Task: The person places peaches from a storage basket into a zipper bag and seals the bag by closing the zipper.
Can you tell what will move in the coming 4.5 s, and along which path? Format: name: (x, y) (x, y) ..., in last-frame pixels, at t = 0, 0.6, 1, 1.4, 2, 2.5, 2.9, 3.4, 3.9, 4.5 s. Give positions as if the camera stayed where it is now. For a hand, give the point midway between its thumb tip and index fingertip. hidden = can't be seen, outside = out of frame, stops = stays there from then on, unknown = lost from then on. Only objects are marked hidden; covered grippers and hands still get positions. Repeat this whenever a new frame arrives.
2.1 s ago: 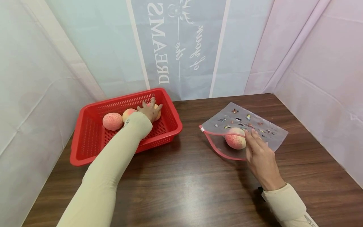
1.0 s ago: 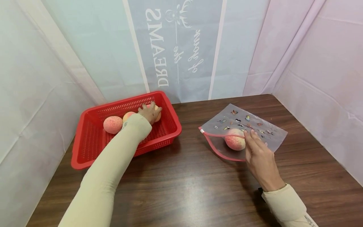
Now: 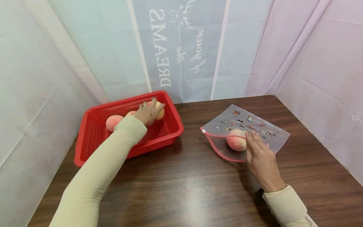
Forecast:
yellow-pink peach: (156, 110) (156, 110) (157, 110) (158, 110) (164, 111) (169, 112) (176, 115) (184, 119) (194, 125) (202, 135)
left hand: (160, 112) (161, 113) (162, 114) (163, 112) (169, 114) (174, 114) (181, 117) (189, 122) (198, 129) (207, 141)

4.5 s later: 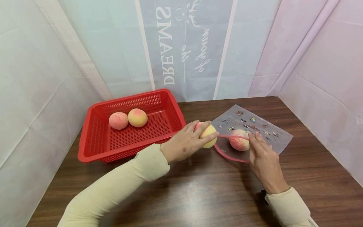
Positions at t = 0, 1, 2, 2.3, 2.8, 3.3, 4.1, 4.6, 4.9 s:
yellow-pink peach: (206, 135) (218, 147) (226, 150) (228, 149) (231, 150) (236, 147) (242, 141) (245, 139) (244, 138)
left hand: (210, 140) (224, 152) (232, 154) (234, 153) (239, 153) (244, 150) (252, 146) (252, 142) (252, 140)

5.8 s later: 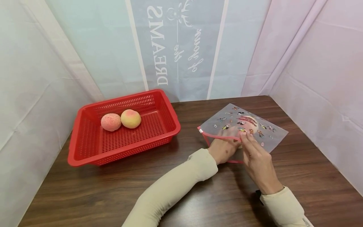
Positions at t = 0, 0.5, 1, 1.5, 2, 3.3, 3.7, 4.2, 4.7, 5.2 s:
left hand: (245, 142) (240, 149) (229, 158) (216, 159) (204, 151) (176, 134) (165, 128) (156, 124) (146, 116) (142, 115)

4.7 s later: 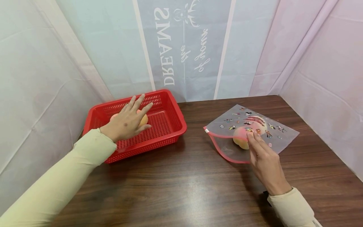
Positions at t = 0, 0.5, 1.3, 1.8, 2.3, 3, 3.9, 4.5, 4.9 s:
yellow-pink peach: (139, 119) (139, 119) (139, 119) (139, 119) (139, 119) (138, 119) (136, 115) (137, 112) (136, 111)
left hand: (152, 116) (148, 114) (146, 116) (144, 116) (141, 116) (141, 118) (139, 112) stops

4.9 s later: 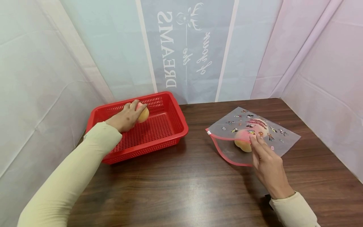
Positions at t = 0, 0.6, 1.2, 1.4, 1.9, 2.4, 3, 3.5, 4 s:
yellow-pink peach: (140, 112) (143, 113) (149, 114) (151, 114) (156, 116) (161, 117) (167, 118) (174, 123) (182, 128)
left hand: (142, 112) (145, 112) (150, 117) (152, 117) (157, 119) (162, 120) (167, 120) (176, 124) (184, 131)

